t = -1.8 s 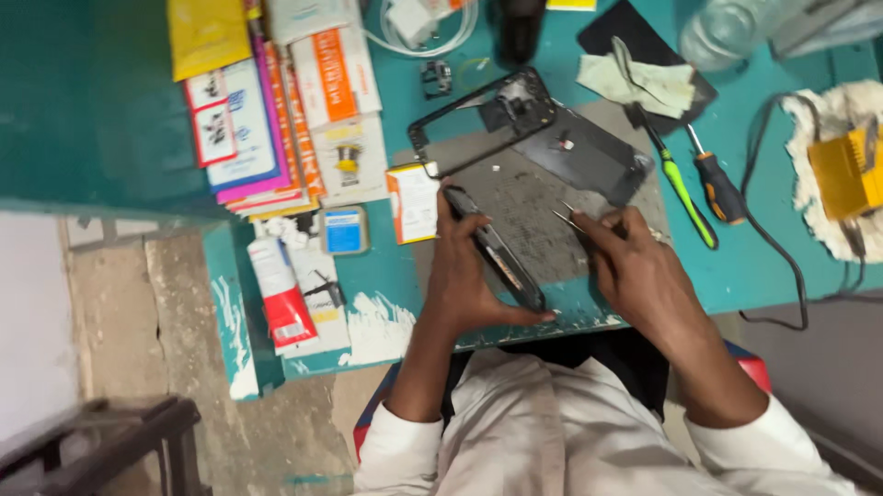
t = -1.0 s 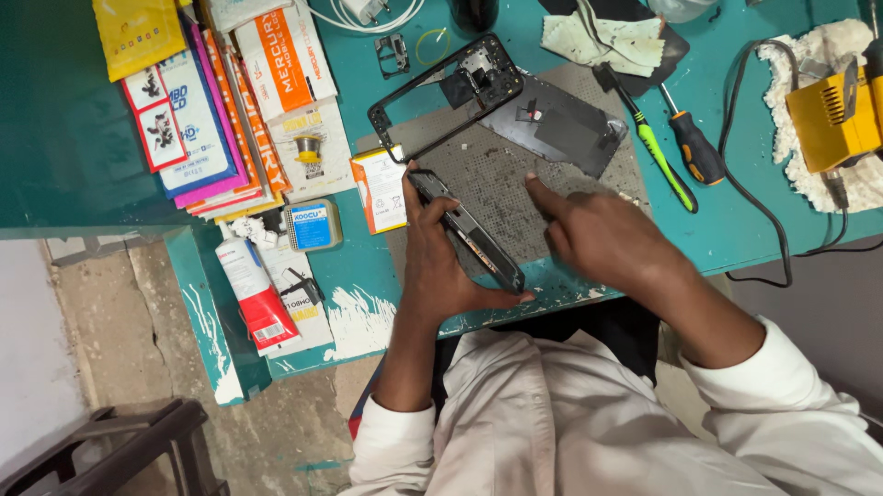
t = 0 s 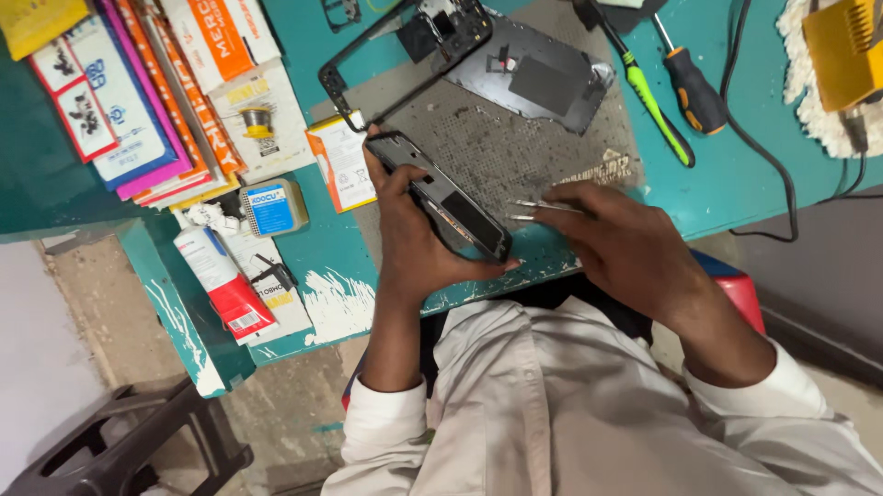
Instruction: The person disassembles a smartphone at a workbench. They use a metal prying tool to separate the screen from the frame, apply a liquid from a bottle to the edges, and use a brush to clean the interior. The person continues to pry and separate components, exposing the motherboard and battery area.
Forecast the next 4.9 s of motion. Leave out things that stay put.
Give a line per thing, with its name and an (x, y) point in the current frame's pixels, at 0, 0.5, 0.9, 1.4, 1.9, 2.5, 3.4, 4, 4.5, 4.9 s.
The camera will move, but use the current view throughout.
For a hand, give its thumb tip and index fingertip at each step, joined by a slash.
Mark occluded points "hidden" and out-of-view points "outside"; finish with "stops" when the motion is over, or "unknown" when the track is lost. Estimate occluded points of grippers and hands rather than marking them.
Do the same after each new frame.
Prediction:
silver metal scalpel: (586, 211) (580, 219) (584, 218) (583, 217) (586, 222) (587, 229) (592, 223) (562, 195) (508, 162) (504, 159)
left hand: (512, 261)/(418, 173) (509, 259)/(415, 175) (508, 261)/(415, 175) (510, 260)/(416, 175) (509, 259)/(415, 174) (521, 260)/(424, 164) (521, 265)/(426, 170) (521, 276)/(434, 173) (518, 279)/(431, 174) (512, 284)/(426, 178)
right hand: (574, 243)/(540, 213) (555, 255)/(521, 228) (553, 253)/(519, 227) (551, 252)/(522, 227) (560, 256)/(518, 227) (565, 251)/(538, 235) (546, 239)/(516, 220) (517, 213)/(494, 197) (488, 181)/(466, 163) (480, 176)/(460, 157)

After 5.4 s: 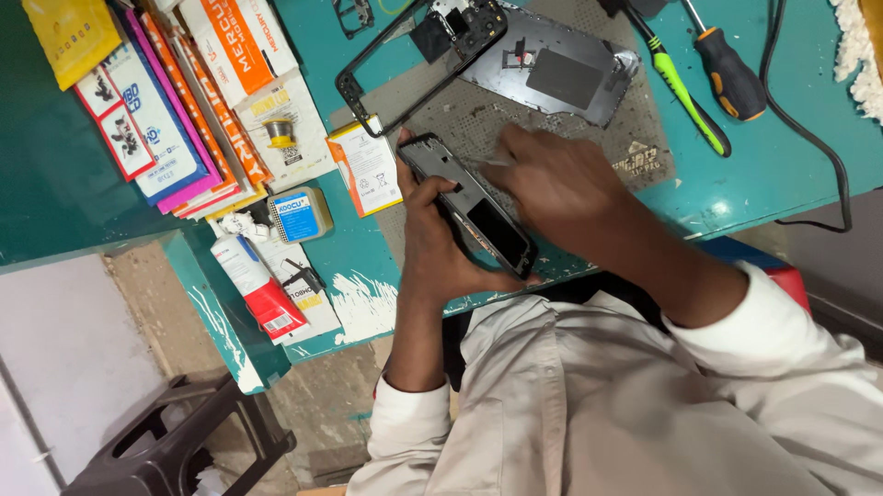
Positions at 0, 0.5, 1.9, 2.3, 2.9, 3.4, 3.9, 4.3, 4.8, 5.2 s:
silver metal scalpel: (538, 168) (535, 158) (580, 173) (608, 208) (621, 222) (594, 182) (601, 188) (592, 187) (513, 110) (509, 108)
left hand: (534, 278)/(446, 186) (533, 276)/(444, 186) (536, 272)/(443, 182) (535, 269)/(442, 180) (533, 268)/(436, 183) (524, 269)/(428, 187) (528, 268)/(430, 187) (530, 270)/(432, 183) (529, 273)/(440, 183) (531, 271)/(440, 185)
right hand: (518, 191)/(489, 168) (503, 181)/(484, 166) (540, 212)/(526, 188) (563, 247)/(556, 221) (579, 265)/(570, 241) (573, 254)/(561, 240) (560, 247)/(569, 239) (543, 225)/(546, 206) (470, 152)/(467, 134) (460, 149)/(449, 123)

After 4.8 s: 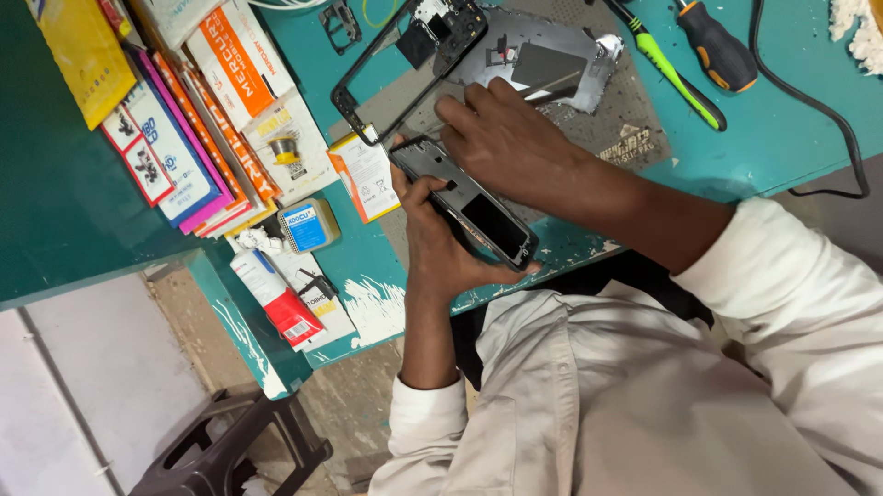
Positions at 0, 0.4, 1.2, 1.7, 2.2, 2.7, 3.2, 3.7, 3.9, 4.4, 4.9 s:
silver metal scalpel: (508, 105) (504, 103) (502, 104) (535, 128) (609, 182) (618, 192) (513, 116) (503, 105) (500, 106) (540, 133) (619, 183)
right hand: (469, 151)/(465, 133) (459, 149)/(446, 124) (457, 145)/(449, 124) (500, 166)/(484, 151) (569, 229)/(575, 217) (583, 244)/(583, 232) (473, 155)/(465, 136) (458, 147)/(443, 121) (455, 145)/(442, 121) (510, 174)/(501, 162) (577, 237)/(577, 225)

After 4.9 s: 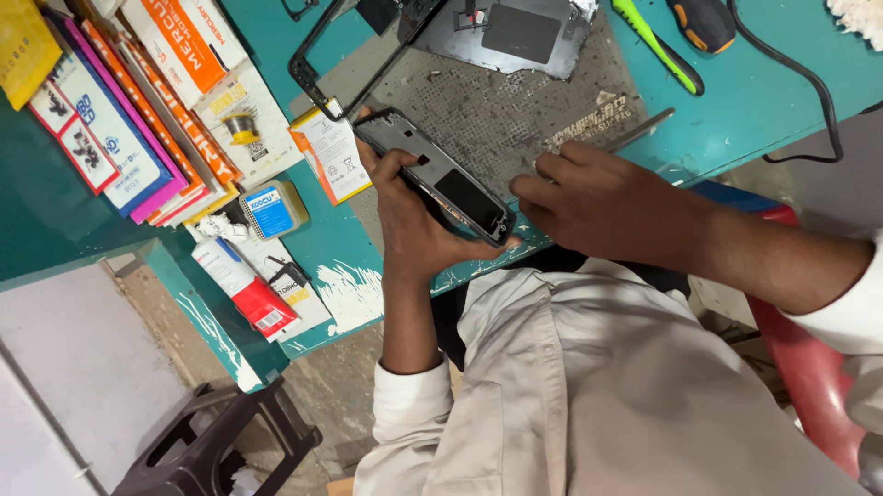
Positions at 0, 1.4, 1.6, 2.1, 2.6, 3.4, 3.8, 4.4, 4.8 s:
smartphone body with exposed silver plate: (436, 178) (430, 274) (442, 238) (303, 260) (389, 272) (436, 231) (360, 224) (405, 226) (469, 249)
silver metal scalpel: (596, 154) (553, 121) stops
green and black toothbrush: (643, 28) (616, 56) (602, 58) (367, 219) (412, 161) (488, 155) (556, 204) (603, 213) (520, 126)
left hand: (518, 236)/(410, 159) (419, 320)/(345, 203) (378, 218)/(366, 121) (248, 267)/(233, 185) (344, 283)/(293, 203) (461, 239)/(409, 230) (512, 269)/(343, 243) (532, 280)/(373, 242) (559, 329)/(423, 253)
right hand: (556, 212)/(555, 200) (670, 2)/outside (609, 26)/(594, 8) (430, 226)/(423, 208) (411, 172)/(395, 131) (474, 160)/(448, 134) (547, 218)/(513, 189) (606, 223)/(576, 191) (469, 144)/(490, 138)

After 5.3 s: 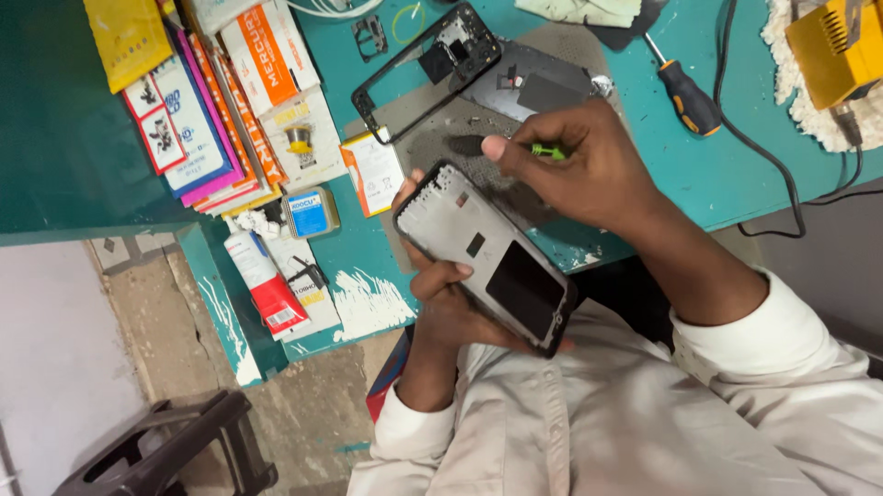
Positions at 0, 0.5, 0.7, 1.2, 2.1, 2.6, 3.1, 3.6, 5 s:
smartphone body with exposed silver plate: (484, 258) (429, 233) (433, 226) (439, 223) (393, 301) (370, 296) (397, 273) (409, 266) (445, 232)
green and black toothbrush: (546, 150) (588, 235) (626, 223) (558, 255) (637, 118) (652, 107) (650, 119) stops
left hand: (567, 339)/(453, 261) (540, 288)/(403, 249) (529, 294)/(395, 235) (422, 312)/(403, 192) (359, 344)/(381, 224) (313, 380)/(348, 245) (357, 275)/(392, 207) (369, 282)/(408, 198) (374, 311)/(434, 160)
right hand: (487, 147)/(509, 167) (540, 241)/(576, 258) (584, 226)/(595, 249) (529, 269)/(549, 271) (617, 111)/(626, 112) (652, 113)/(638, 84) (565, 182)/(568, 167) (702, 105)/(710, 108) (508, 305)/(508, 284)

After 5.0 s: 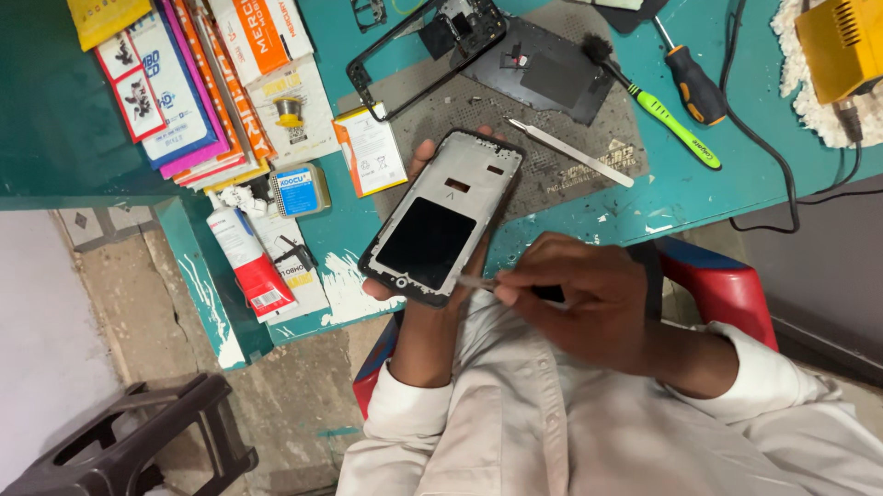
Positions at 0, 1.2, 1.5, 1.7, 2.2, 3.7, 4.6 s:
smartphone body with exposed silver plate: (441, 216) (436, 233) (465, 246) (492, 243) (506, 251) (428, 248) (456, 203)
small flat metal prying tool: (483, 284) (485, 302) (573, 149) (501, 276) (530, 155) (533, 219) (492, 288)
left hand: (367, 295)/(432, 141) (415, 164)/(469, 129) (442, 182)/(435, 137) (465, 355)/(466, 143) (493, 374)/(485, 157) (400, 203)/(442, 163) (433, 279)/(432, 138)
right hand: (505, 293)/(506, 272) (509, 309)/(506, 293) (570, 153)/(576, 141) (536, 284)/(534, 268) (529, 171)/(547, 172) (552, 219)/(549, 207) (518, 295)/(514, 271)

